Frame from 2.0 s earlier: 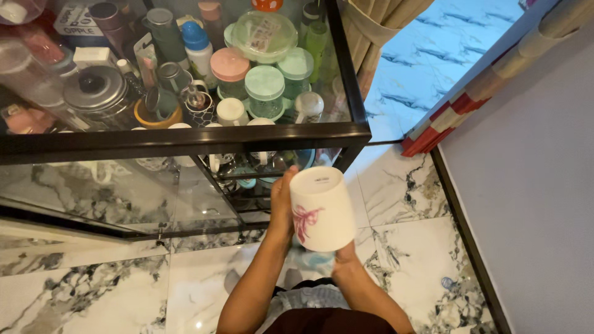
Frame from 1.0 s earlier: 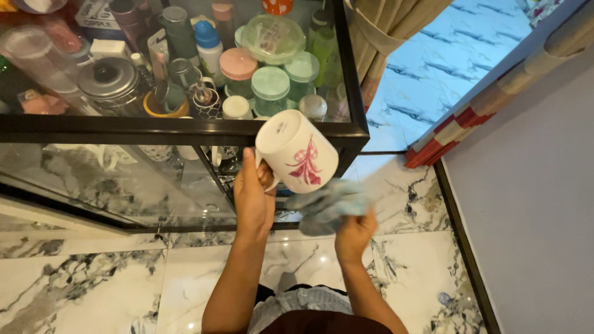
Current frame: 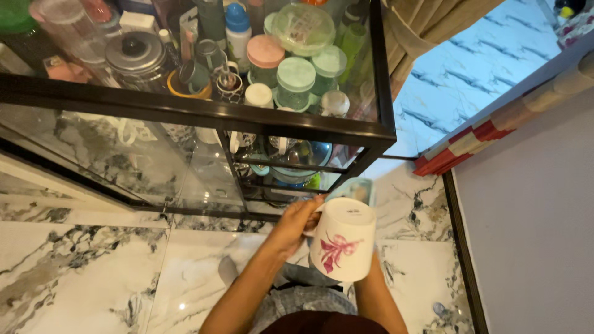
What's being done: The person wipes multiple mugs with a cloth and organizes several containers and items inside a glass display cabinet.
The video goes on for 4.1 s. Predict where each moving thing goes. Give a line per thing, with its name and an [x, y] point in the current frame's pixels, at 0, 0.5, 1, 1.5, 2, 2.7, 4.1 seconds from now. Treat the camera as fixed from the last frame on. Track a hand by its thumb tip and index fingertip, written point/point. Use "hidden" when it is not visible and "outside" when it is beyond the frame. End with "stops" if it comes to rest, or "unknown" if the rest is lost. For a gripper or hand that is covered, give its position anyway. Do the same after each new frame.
white mug with pink flower: [343, 238] [325, 170] [325, 160] [329, 148] [339, 137] [342, 131] hidden
blue polka-dot cloth: [353, 191] [341, 223] [318, 213] [316, 197] [322, 197] [323, 193] [170, 168]
left hand: [319, 201]/[327, 208] [310, 171]/[312, 181] [318, 157]/[320, 154] [322, 156]/[322, 158] [327, 152]/[321, 140] [329, 150]/[325, 144] [167, 190]/[158, 164]
right hand: [341, 204]/[334, 186] [350, 194]/[353, 179] [325, 181]/[333, 164] [330, 176]/[336, 161] [339, 173]/[340, 164] [344, 170]/[348, 160] [207, 178]/[182, 160]

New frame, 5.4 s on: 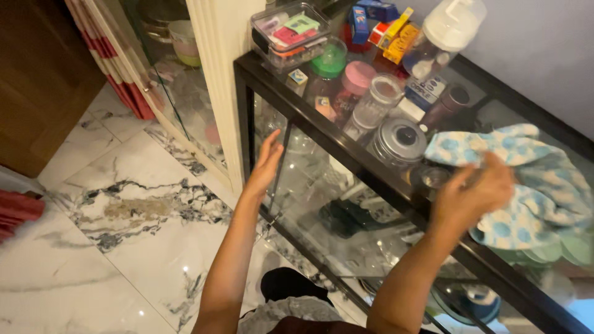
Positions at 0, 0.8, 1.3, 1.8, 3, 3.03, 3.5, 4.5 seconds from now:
blue polka-dot cloth: [520, 186] [487, 154] stops
sliding glass cabinet door: [320, 199] [311, 191] [314, 197] [330, 208] [353, 233] [354, 235] [392, 258] [417, 269]
left hand: [280, 147]/[279, 133] [291, 138]/[301, 138] [279, 124]/[263, 99] [286, 135]/[268, 109] [285, 150]/[289, 136] [284, 150]/[289, 136] [274, 146]/[276, 129] [270, 151]/[272, 130]
right hand: [468, 170]/[480, 158] [301, 161]/[321, 151] [331, 180]/[362, 184] [363, 199]/[395, 204] [294, 159]/[325, 157] [295, 159]/[327, 158] [299, 165]/[325, 164] [279, 148]/[280, 143]

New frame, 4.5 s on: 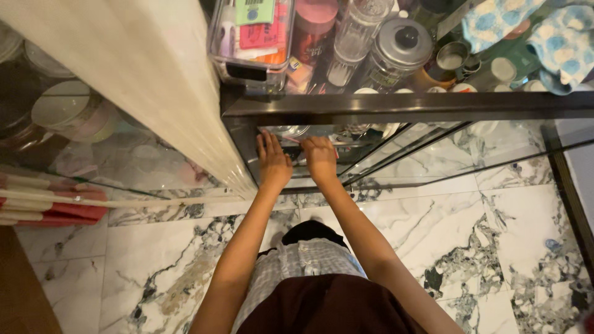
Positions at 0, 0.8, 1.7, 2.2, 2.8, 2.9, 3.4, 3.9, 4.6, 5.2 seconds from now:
bunch of pink cotton swabs: hidden hidden [357, 131] [352, 128] [346, 130] [351, 130] [461, 102] outside outside outside
clear plastic box of packets: [252, 39] [252, 39] [252, 39] [252, 39] [252, 39] [252, 39] [252, 39] [252, 39] [265, 21] [322, 22]
clear lid with black clips: [251, 28] [251, 28] [251, 28] [251, 28] [251, 28] [251, 28] [251, 28] [251, 28] [263, 11] [318, 11]
left hand: [286, 154]/[270, 134] [334, 108]/[318, 87] [322, 115]/[319, 105] [329, 130]/[325, 127] [328, 138]/[335, 133] [331, 141]/[336, 135] [394, 122]/[394, 119] [440, 29]/[432, 26] [363, 26]/outside [347, 52]/[354, 29]
right hand: [305, 148]/[302, 142] [352, 137]/[355, 140] [355, 133]/[355, 130] [349, 135]/[346, 134] [339, 153]/[335, 141] [339, 156]/[334, 143] [380, 133]/[372, 120] [434, 40]/[432, 35] [427, 38]/[433, 16] [424, 34]/[445, 1]

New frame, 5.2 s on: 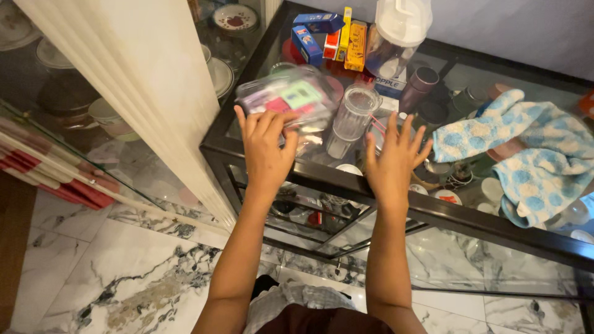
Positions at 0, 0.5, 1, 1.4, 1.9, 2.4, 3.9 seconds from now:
bunch of pink cotton swabs: [379, 128] [379, 128] [379, 128] [379, 128] [379, 128] [391, 136] [464, 138]
clear plastic box of packets: [288, 104] [316, 135] [327, 129] stops
clear lid with black clips: [286, 96] [316, 128] [329, 83] [338, 82] [355, 92] stops
left hand: [287, 130]/[293, 115] [262, 109]/[271, 105] [274, 64]/[271, 54] [303, 52]/[303, 44] [298, 68]/[296, 61] [291, 65]/[294, 66] [393, 125]/[389, 127]
right hand: [370, 135]/[393, 115] [366, 129]/[365, 125] [388, 95]/[390, 81] [392, 93]/[387, 89] [409, 111]/[410, 105] [396, 145]/[402, 143] [454, 144]/[447, 146]

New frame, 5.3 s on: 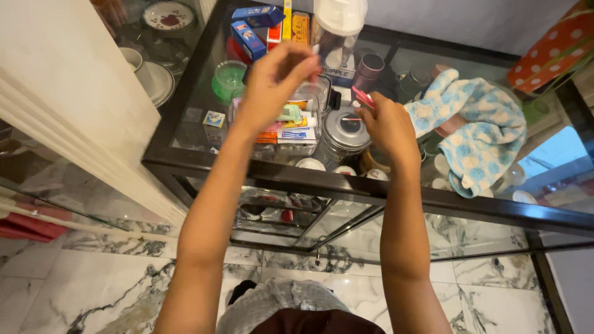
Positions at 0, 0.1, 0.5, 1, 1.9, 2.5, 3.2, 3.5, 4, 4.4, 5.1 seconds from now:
bunch of pink cotton swabs: [363, 97] [360, 104] [354, 110] [357, 107] [361, 107] [338, 108] [305, 85] [299, 124] [274, 124] [289, 142] [289, 142]
clear plastic box of packets: [278, 127] [278, 127] [278, 127] [278, 127] [278, 127] [278, 127] [276, 120] [273, 116] [271, 122] [280, 119] [282, 125]
left hand: [311, 66]/[312, 62] [284, 79]/[284, 76] [280, 135]/[277, 131] [303, 124]/[298, 120] [300, 126]/[294, 118] [275, 124]/[268, 121] [263, 110]/[258, 101] [275, 124]/[262, 110] [269, 115]/[260, 108] [271, 119]/[263, 116] [265, 120]/[247, 84]
right hand: [357, 112]/[370, 109] [355, 117]/[367, 109] [357, 120]/[368, 116] [359, 117]/[368, 116] [360, 116]/[371, 118] [330, 121]/[328, 117] [315, 91]/[319, 91] [313, 131]/[313, 123] [289, 132]/[285, 119] [338, 83]/[339, 78] [337, 85]/[348, 86]

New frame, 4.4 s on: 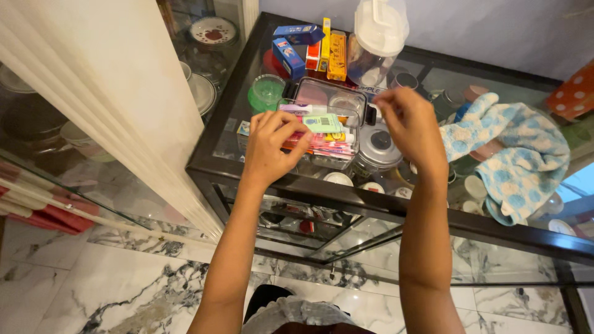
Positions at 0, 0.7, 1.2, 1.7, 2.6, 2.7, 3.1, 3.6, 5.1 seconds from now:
clear plastic box of packets: [317, 136] [319, 143] [319, 146] [318, 149] [329, 143] [330, 142] [334, 142] [338, 141] [329, 154]
clear lid with black clips: [330, 100] [336, 101] [346, 107] [319, 141] [331, 135] [332, 134] [336, 136] [340, 133] [331, 147]
left hand: [311, 137]/[304, 133] [303, 137]/[289, 102] [304, 134]/[284, 99] [275, 115]/[280, 102] [290, 127]/[286, 106] [289, 124]/[287, 106] [290, 128]/[286, 102] [295, 128]/[288, 101] [282, 147]/[292, 117]
right hand: [378, 106]/[380, 100] [370, 104]/[381, 106] [378, 120]/[382, 99] [347, 189]/[337, 187] [347, 170]/[373, 159] [347, 172]/[373, 160] [350, 174]/[372, 156] [352, 168]/[373, 150] [349, 180]/[359, 158]

